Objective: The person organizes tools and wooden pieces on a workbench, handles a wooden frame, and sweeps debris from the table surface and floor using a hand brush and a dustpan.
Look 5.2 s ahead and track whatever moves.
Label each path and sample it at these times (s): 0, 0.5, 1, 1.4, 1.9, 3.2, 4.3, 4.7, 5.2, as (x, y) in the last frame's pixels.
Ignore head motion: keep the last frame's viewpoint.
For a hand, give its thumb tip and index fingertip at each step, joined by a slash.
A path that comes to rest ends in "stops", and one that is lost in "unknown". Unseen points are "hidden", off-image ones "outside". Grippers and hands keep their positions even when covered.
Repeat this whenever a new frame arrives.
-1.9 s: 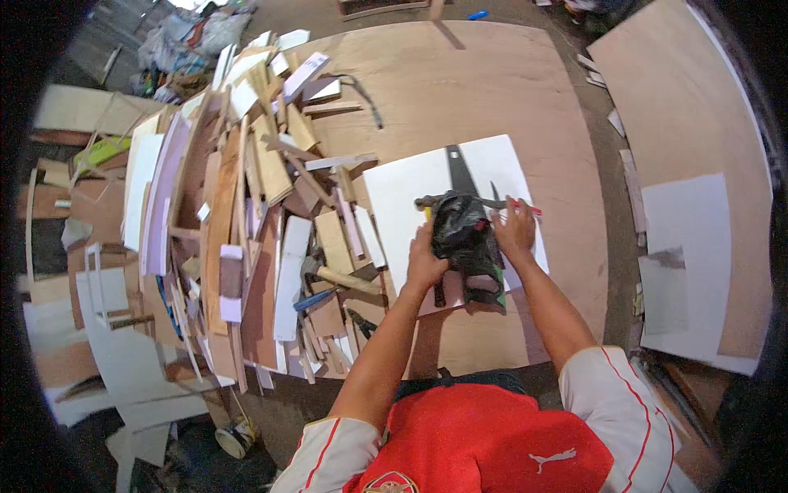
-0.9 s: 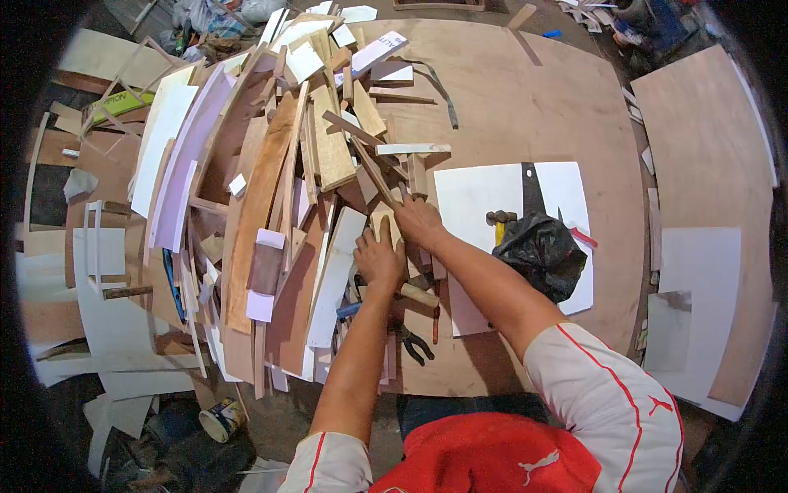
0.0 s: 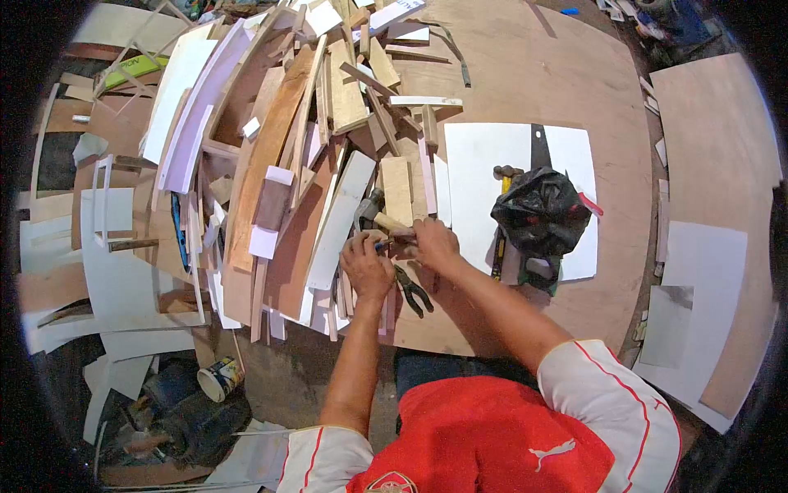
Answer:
claw hammer with wooden handle: (388, 223) (407, 232) (480, 255) (616, 230) (589, 205) (589, 202) (627, 244) (618, 249) (610, 239)
file with blue handle: (379, 245) (383, 238) (379, 245) (450, 226) (535, 249) hidden hidden hidden hidden
left hand: (380, 258)/(374, 237) (377, 257)/(370, 245) (382, 280)/(370, 279) (477, 278)/(477, 280) (568, 289)/(562, 287) (544, 245)/(536, 238) (640, 244)/(627, 235) (627, 241)/(611, 235) (610, 236)/(592, 225)
right hand: (414, 244)/(420, 231) (433, 262)/(439, 249) (492, 288)/(504, 278) (595, 258)/(604, 257) (577, 221)/(587, 224) (579, 230)/(589, 224) (595, 266)/(607, 256) stops

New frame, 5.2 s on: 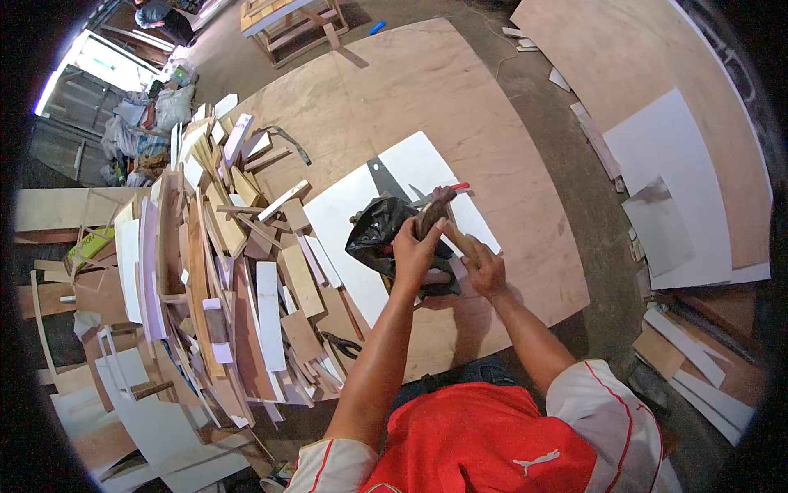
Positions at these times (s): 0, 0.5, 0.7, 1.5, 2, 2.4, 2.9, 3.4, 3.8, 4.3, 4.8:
claw hammer with wooden handle: (445, 226) (430, 202) stops
black pliers: (341, 344) (341, 344) (341, 344) (333, 345) (326, 351) (329, 348) (322, 345) (418, 277) hidden hidden hidden
thin reddish saw blade: (351, 314) (351, 314) (351, 314) (351, 314) (351, 314) (341, 318) (300, 321) (388, 226) (437, 186) hidden hidden
left hand: (441, 224)/(428, 223) (444, 254)/(420, 236) (428, 265)/(414, 253) (323, 354)/(320, 350) (320, 340)/(330, 345) (326, 338)/(333, 344) (317, 339)/(329, 342) (400, 266)/(415, 264) (424, 231)/(417, 231) (413, 242)/(410, 246) (320, 310)/(305, 303)
right hand: (464, 258)/(470, 234) (435, 221)/(445, 206) (442, 222)/(447, 209) (343, 357)/(345, 342) (343, 340)/(353, 329) (344, 338)/(349, 336) (343, 366)/(350, 359) (421, 285)/(425, 270) (449, 229)/(456, 222) (421, 238)/(424, 226) (323, 300)/(318, 282)

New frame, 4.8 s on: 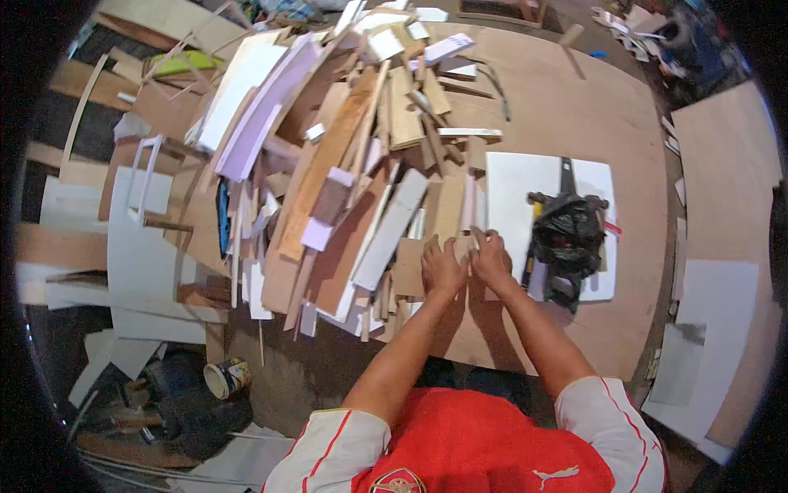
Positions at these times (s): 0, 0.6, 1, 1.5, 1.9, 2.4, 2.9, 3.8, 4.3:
lilac sanding block wrapped in brown sandpaper: (327, 207) (327, 207) (327, 207) (327, 207) (327, 207) (327, 207) (326, 205) (390, 294) (494, 293)
blue brush head with black bristles: (223, 218) (223, 218) (223, 218) (223, 218) (219, 216) (205, 211) (218, 215) (222, 220) (222, 220)
left hand: (464, 255)/(451, 238) (437, 248)/(422, 232) (367, 266)/(364, 256) (247, 260)/(247, 251) (225, 236)/(218, 222) (197, 232)/(196, 226) (219, 237)/(213, 224) (387, 317)/(395, 307) (456, 325)/(449, 312)
right hand: (471, 247)/(475, 228) (454, 250)/(456, 227) (400, 248)/(401, 224) (269, 257)/(264, 237) (227, 265)/(224, 247) (227, 254)/(230, 239) (311, 219)/(332, 202) (394, 317)/(413, 299) (492, 294)/(511, 288)

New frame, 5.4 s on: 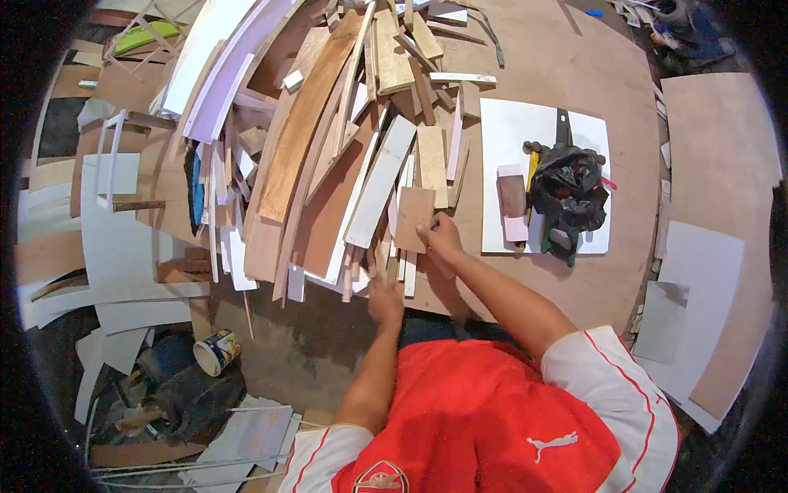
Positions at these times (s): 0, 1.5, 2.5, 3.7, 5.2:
short white-faced wooden strip: (462, 78) (462, 78) (469, 64) (443, 196) hidden
narrow lilac wooden strip: (456, 138) (456, 138) (455, 110) (408, 186) hidden
small white wooden offcut: hidden hidden (463, 63) (427, 186) (427, 186)
left hand: (393, 282)/(380, 276) (453, 179)/(443, 165) (459, 140)/(442, 140) (417, 231)/(397, 205) (196, 235)/(187, 231)
right hand: (420, 229)/(430, 226) (455, 120)/(460, 100) (480, 82)/(486, 63) (439, 219)/(450, 204) (203, 263)/(203, 250)

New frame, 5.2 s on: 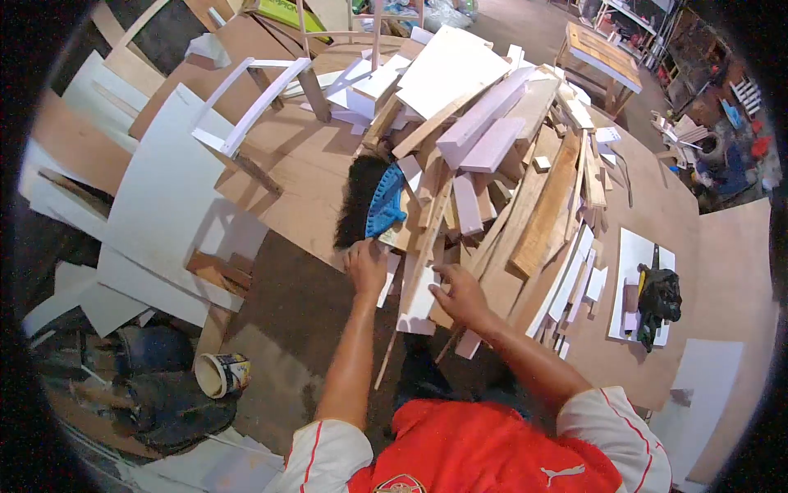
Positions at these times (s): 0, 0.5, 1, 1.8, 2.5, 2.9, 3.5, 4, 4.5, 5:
blue brush head with black bristles: (376, 201) (377, 202) (372, 208) (614, 380) (602, 340) (620, 331) (605, 304) (619, 346) (676, 345) (668, 352)
left hand: (386, 250)/(371, 240) (378, 240)/(359, 226) (352, 250)/(344, 249) (599, 382)/(597, 373) (607, 307)/(606, 295) (587, 294)/(582, 278) (595, 294)/(602, 278) (611, 300)/(609, 286) (624, 329)/(614, 324) (624, 320)/(611, 317)
right hand: (433, 286)/(437, 271) (408, 281)/(414, 267) (479, 330)/(486, 313) (623, 388)/(618, 383) (614, 351)/(618, 335) (636, 342)/(637, 322) (624, 306)/(625, 295) (640, 354)/(640, 334) (695, 351)/(690, 346) (684, 338)/(689, 332)

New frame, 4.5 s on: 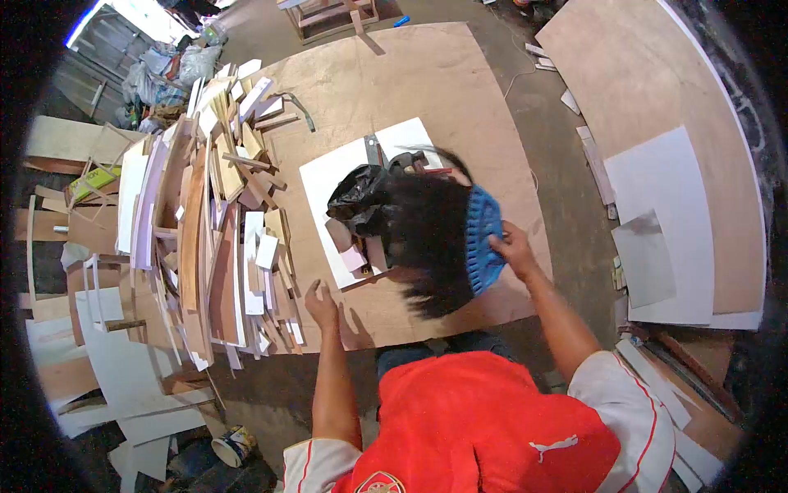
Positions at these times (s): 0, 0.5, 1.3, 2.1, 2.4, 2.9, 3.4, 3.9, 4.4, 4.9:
black plastic bag: (357, 200) (357, 200) (357, 200) (357, 200) (330, 229) stops
claw hammer with wooden handle: (411, 189) (411, 189) (411, 189) (411, 189) (379, 218) (376, 209) (376, 209) hidden hidden hidden
blue brush head with black bristles: (458, 242) (491, 239) (500, 230) (500, 230) (500, 230) (500, 230) (492, 234) (498, 243) (355, 351) (226, 387)
white rectangular board: (373, 201) (381, 200) (365, 213) (352, 228) (347, 233) stops
left hand: (324, 283)/(317, 281) (339, 265)/(327, 270) (314, 264)/(309, 277) (318, 274)/(294, 279) (354, 256)/(317, 233) (376, 282)/(339, 270) (386, 303)/(368, 291) (380, 346)/(361, 333) (321, 411)/(309, 403) (251, 397)/(243, 391)
right hand: (488, 238)/(486, 229) (495, 211)/(503, 196) (429, 209)/(433, 204) (400, 232)/(411, 228) (380, 250)/(386, 245) (435, 229)/(457, 204) (483, 236)/(518, 216) (502, 242)/(521, 230) (363, 367)/(381, 345) (226, 395)/(225, 381)

